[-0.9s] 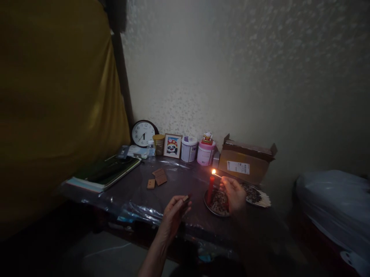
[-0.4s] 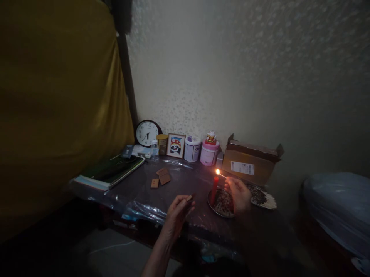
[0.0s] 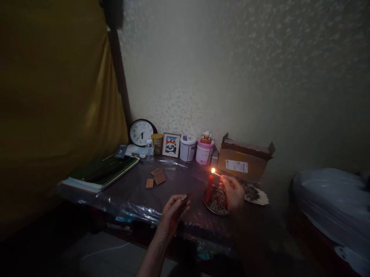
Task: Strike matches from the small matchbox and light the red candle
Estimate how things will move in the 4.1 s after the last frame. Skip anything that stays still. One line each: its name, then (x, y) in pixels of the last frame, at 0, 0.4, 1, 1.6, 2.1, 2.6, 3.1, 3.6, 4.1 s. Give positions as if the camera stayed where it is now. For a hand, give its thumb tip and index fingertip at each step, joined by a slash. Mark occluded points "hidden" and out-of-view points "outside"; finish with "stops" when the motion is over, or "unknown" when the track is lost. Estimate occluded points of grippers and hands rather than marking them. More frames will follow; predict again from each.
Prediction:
wooden matchstick: (217, 175) (215, 175) (215, 175) (214, 176) (215, 176) (215, 176) (218, 174) (241, 177) (228, 185)
small matchbox: (186, 199) (186, 198) (186, 199) (186, 198) (186, 199) (186, 199) (186, 199) (180, 195) (179, 194)
left hand: (181, 199)/(183, 198) (181, 199)/(183, 198) (181, 199)/(183, 198) (181, 200)/(184, 198) (181, 200)/(184, 198) (181, 200)/(184, 198) (181, 200)/(184, 199) (174, 197)/(177, 194) (173, 197)/(176, 194)
right hand: (222, 177)/(222, 178) (221, 177)/(220, 178) (220, 178)/(219, 179) (220, 178)/(219, 179) (220, 178)/(219, 179) (221, 178)/(220, 180) (224, 176)/(223, 179) (236, 176)/(233, 182) (231, 184)/(230, 189)

